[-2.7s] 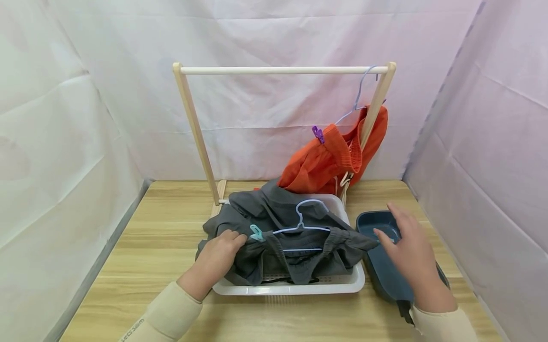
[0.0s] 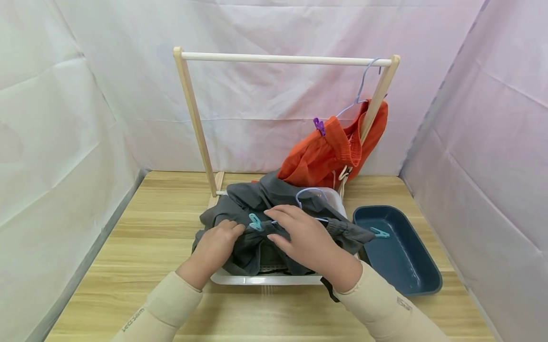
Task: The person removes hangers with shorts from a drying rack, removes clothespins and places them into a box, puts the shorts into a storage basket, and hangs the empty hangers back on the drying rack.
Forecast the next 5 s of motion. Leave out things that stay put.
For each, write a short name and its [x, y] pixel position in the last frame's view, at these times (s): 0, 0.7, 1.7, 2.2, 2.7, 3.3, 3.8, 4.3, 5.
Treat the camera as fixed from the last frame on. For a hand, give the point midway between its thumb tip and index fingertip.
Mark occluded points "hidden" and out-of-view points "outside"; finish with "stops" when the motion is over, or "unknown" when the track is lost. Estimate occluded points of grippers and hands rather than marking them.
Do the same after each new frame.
dark gray shorts: [261, 228] [256, 235] [256, 240] [257, 242] [258, 242] [258, 242] [260, 240] stops
right hand: [267, 228] [251, 223] [247, 226] [247, 229] [247, 228] [247, 228] [248, 223] [251, 222] [257, 228]

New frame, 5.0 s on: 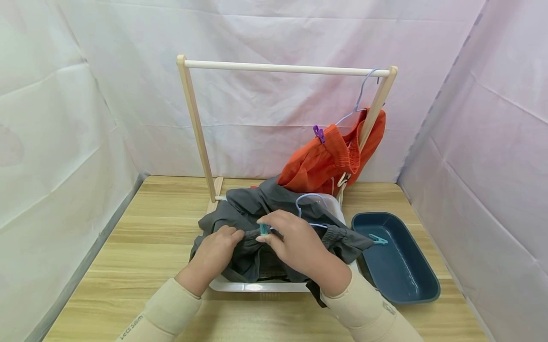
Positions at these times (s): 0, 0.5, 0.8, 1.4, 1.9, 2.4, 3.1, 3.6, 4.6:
dark gray shorts: [261, 245] [261, 236] [265, 236] [273, 235] stops
teal clothespin: [264, 229] [272, 231] [278, 230] [304, 231] [324, 230] [340, 230] [367, 227] [376, 226] [385, 229]
right hand: [257, 234] [265, 235] [272, 233] [298, 235] [319, 234] [335, 232] [363, 229] [372, 228] [382, 232]

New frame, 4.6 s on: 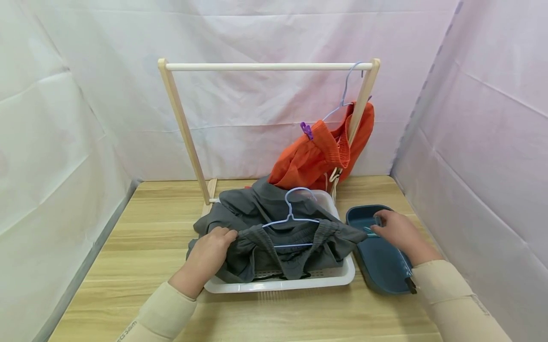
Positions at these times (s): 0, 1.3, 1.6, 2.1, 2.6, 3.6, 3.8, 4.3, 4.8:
teal clothespin: [378, 221] hidden hidden hidden hidden hidden hidden [381, 246] [381, 246]
right hand: [376, 225] [381, 235] [381, 239] [380, 243] [380, 244] [377, 243] [379, 244] [387, 240] unknown

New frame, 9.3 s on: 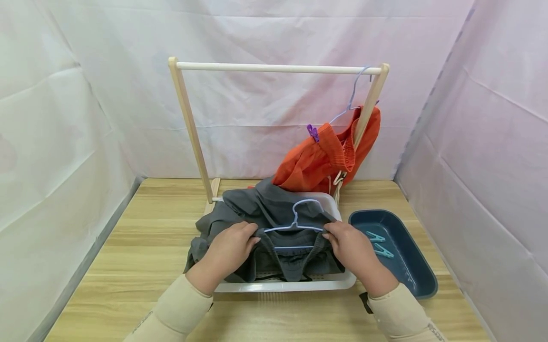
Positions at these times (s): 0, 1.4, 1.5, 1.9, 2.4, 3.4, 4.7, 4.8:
dark gray shorts: [271, 236] [273, 235] [273, 235] [279, 237] [285, 241] [288, 236] [293, 249] [293, 249]
light blue wire hanger: [295, 229] [306, 215] [308, 214] [316, 210] [326, 205] [343, 193] [336, 205] [334, 205]
left hand: [258, 238] [249, 215] [246, 213] [236, 207] [227, 204] [224, 207] [235, 239] [234, 239]
right hand: [324, 235] [335, 222] [337, 222] [347, 219] [356, 215] [382, 202] [375, 212] [373, 212]

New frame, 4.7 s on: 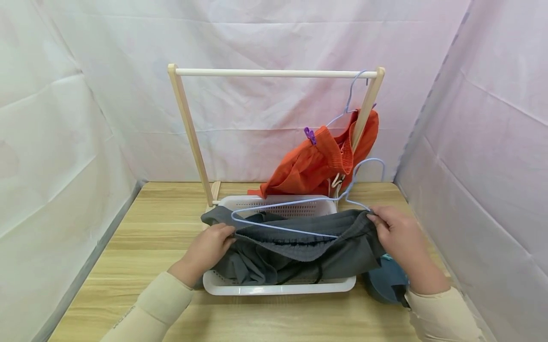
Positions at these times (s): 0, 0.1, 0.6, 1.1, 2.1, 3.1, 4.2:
dark gray shorts: [289, 250] [289, 250] [286, 249] [284, 250] [279, 248] [276, 248] [273, 248]
light blue wire hanger: [333, 207] [331, 207] [323, 209] [316, 212] [295, 210] [273, 205] [244, 203]
left hand: [233, 240] [232, 240] [222, 233] [220, 220] [236, 230] [213, 220] [183, 220]
right hand: [371, 214] [369, 214] [359, 213] [352, 214] [331, 204] [319, 205] [322, 209]

